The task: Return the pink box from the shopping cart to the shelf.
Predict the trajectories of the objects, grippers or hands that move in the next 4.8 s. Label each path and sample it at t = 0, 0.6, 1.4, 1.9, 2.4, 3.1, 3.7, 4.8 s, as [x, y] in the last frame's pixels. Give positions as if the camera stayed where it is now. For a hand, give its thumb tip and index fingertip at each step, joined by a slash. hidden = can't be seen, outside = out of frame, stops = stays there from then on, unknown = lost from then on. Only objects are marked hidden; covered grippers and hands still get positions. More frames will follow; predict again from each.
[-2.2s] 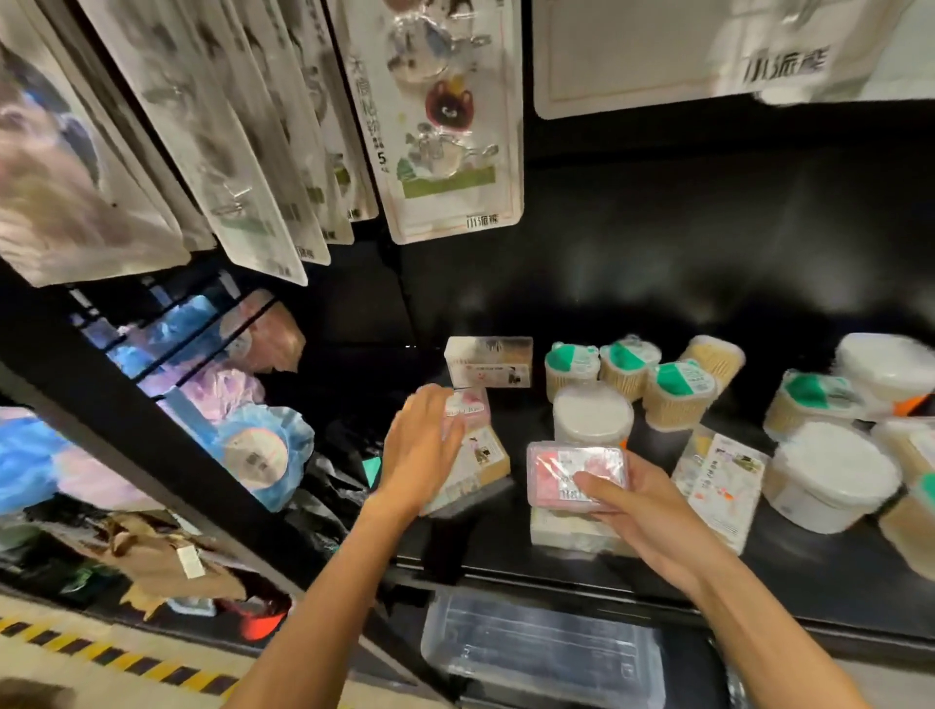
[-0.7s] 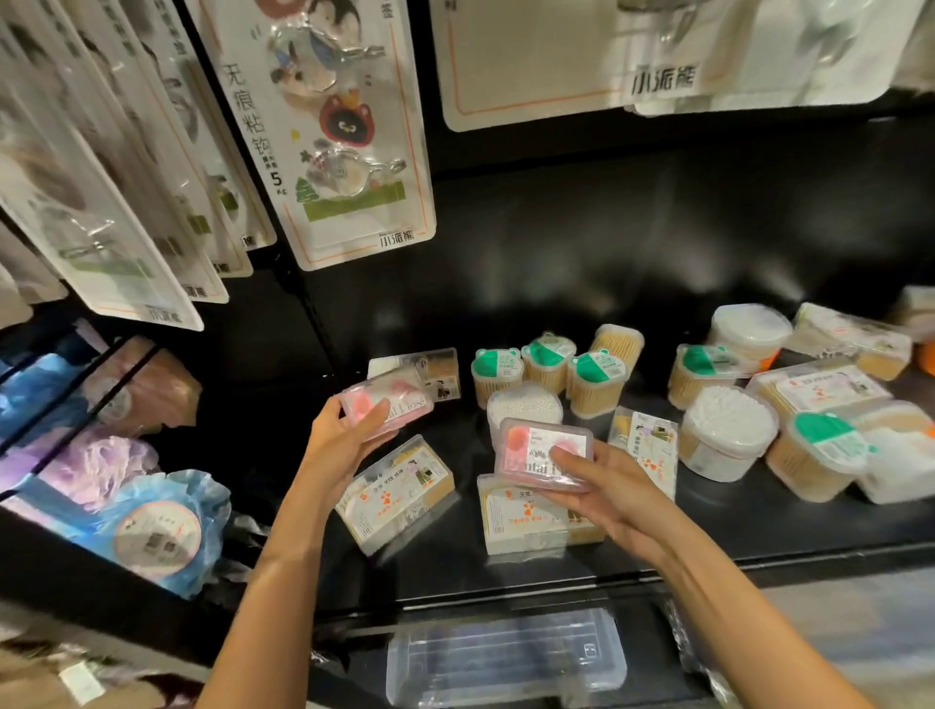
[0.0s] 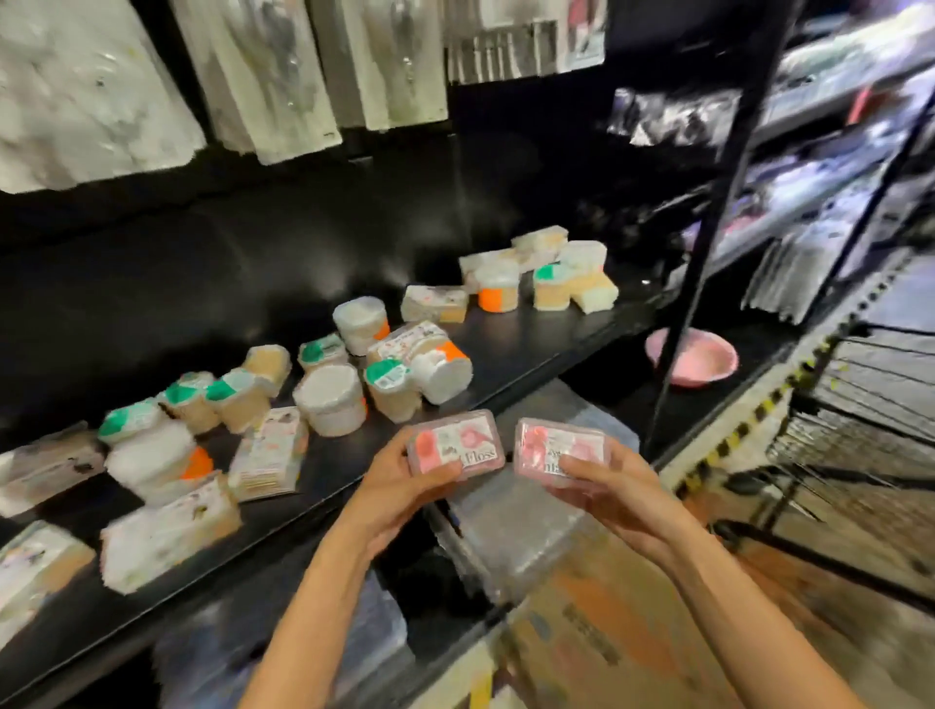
pink dental floss box: [561, 452] outside outside outside outside outside outside outside
pink dental floss box: [456, 444] outside outside outside outside outside outside outside
left hand: [460, 471]/[448, 435] outside outside outside outside outside outside outside
right hand: [557, 465]/[556, 440] outside outside outside outside outside outside outside

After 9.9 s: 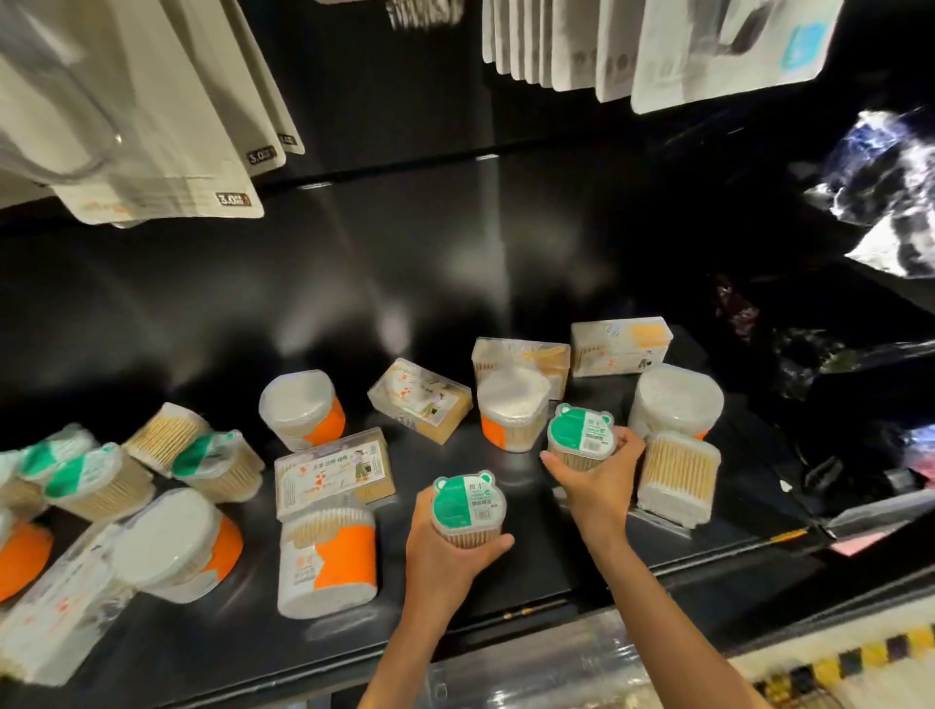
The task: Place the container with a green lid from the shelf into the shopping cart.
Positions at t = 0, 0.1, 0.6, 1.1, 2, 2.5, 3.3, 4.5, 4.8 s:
green-lidded cotton swab container: [469, 509] [466, 509] [466, 506] [564, 570] hidden hidden outside outside outside
green-lidded cotton swab container: [581, 437] [577, 440] [560, 468] [705, 622] hidden hidden outside outside outside
left hand: [512, 545]/[458, 492] [511, 547]/[458, 493] [510, 541]/[453, 485] [597, 644]/[555, 551] unknown
right hand: [541, 456]/[603, 427] [535, 460]/[598, 422] [521, 498]/[568, 449] [640, 650]/[722, 602] unknown

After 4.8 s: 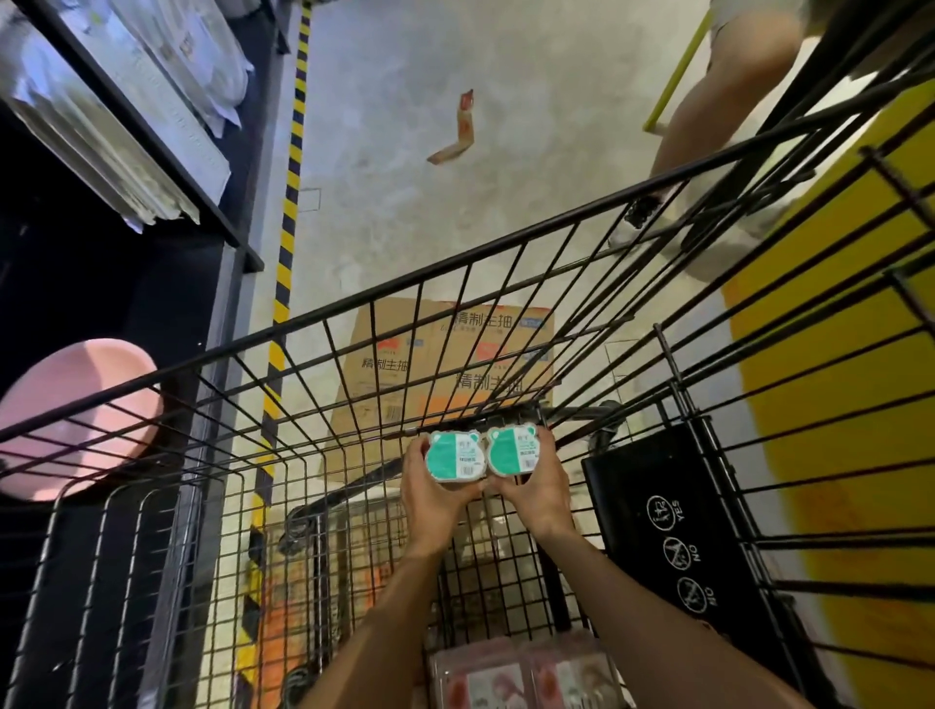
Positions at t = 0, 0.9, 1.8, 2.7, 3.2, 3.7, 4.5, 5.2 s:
left hand: [488, 488]/[433, 436] [473, 505]/[410, 463] unknown
right hand: [491, 487]/[523, 429] [520, 496]/[545, 450] unknown

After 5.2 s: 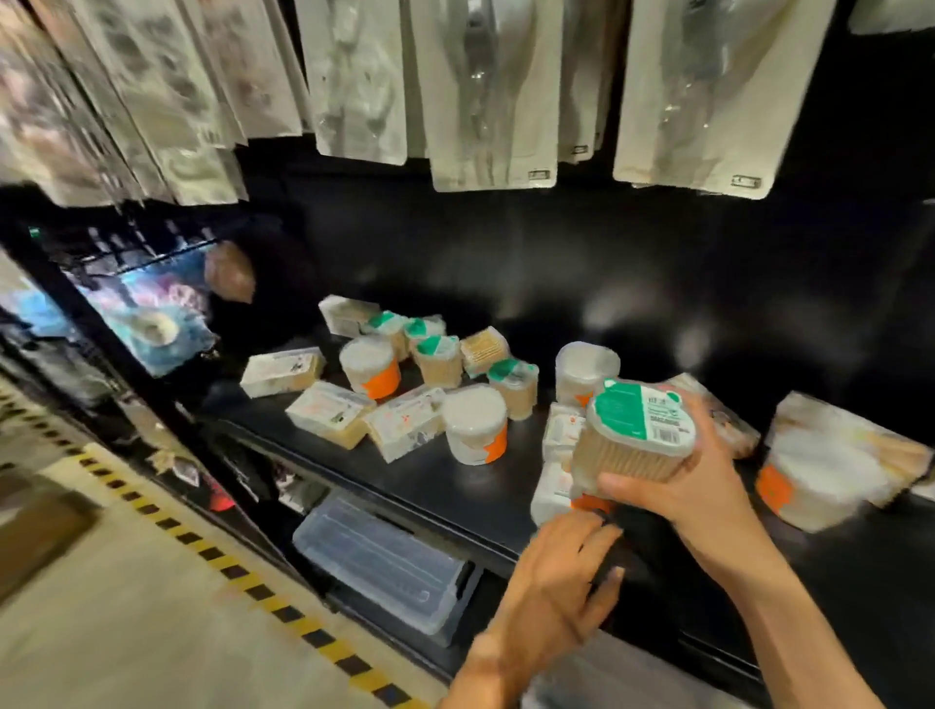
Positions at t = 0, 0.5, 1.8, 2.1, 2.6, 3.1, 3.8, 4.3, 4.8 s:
green-lidded cotton swab container: [634, 439] [455, 401] [553, 386] [562, 387] [560, 405] [583, 631] hidden hidden hidden
green-lidded cotton swab container: [513, 386] [513, 386] [521, 377] [522, 377] [504, 333] [606, 471] hidden hidden hidden
left hand: [620, 562]/[620, 529] [427, 499]/[440, 471] [499, 381]/[516, 351] [507, 396]/[524, 368] [506, 354]/[519, 318] [576, 511]/[624, 467] unknown
right hand: [594, 498]/[631, 398] [424, 433]/[472, 372] [518, 414]/[566, 368] [526, 409]/[579, 369] [521, 424]/[582, 382] [531, 616]/[645, 621] unknown

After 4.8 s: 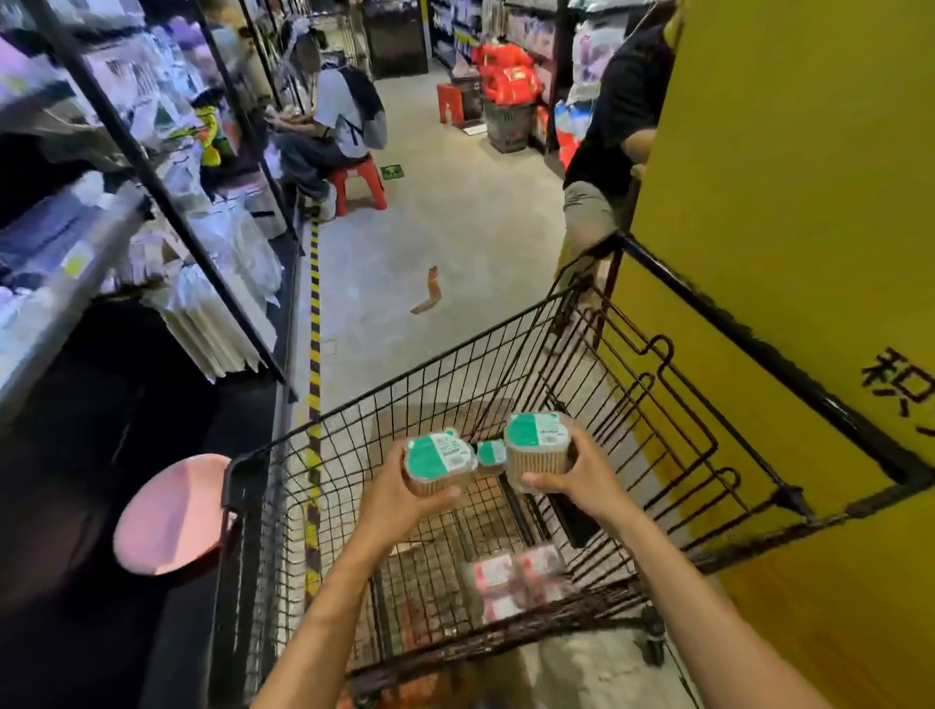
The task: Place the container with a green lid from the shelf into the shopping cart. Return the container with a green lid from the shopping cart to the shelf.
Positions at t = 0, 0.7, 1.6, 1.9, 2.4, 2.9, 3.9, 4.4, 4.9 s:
green-lidded cotton swab container: [536, 449] [511, 459] [500, 478] [491, 479] [491, 479] [491, 479] hidden hidden hidden
green-lidded cotton swab container: [438, 462] [467, 464] [469, 483] [470, 484] [470, 484] [470, 484] hidden hidden hidden
left hand: [461, 494]/[424, 442] [483, 482]/[461, 456] [482, 496]/[457, 477] [472, 503]/[443, 476] [426, 445]/[407, 416] outside unknown
right hand: [522, 480]/[546, 415] [512, 483]/[512, 450] [503, 492]/[508, 468] [509, 489]/[515, 471] [455, 433]/[452, 402] outside/[407, 642] unknown

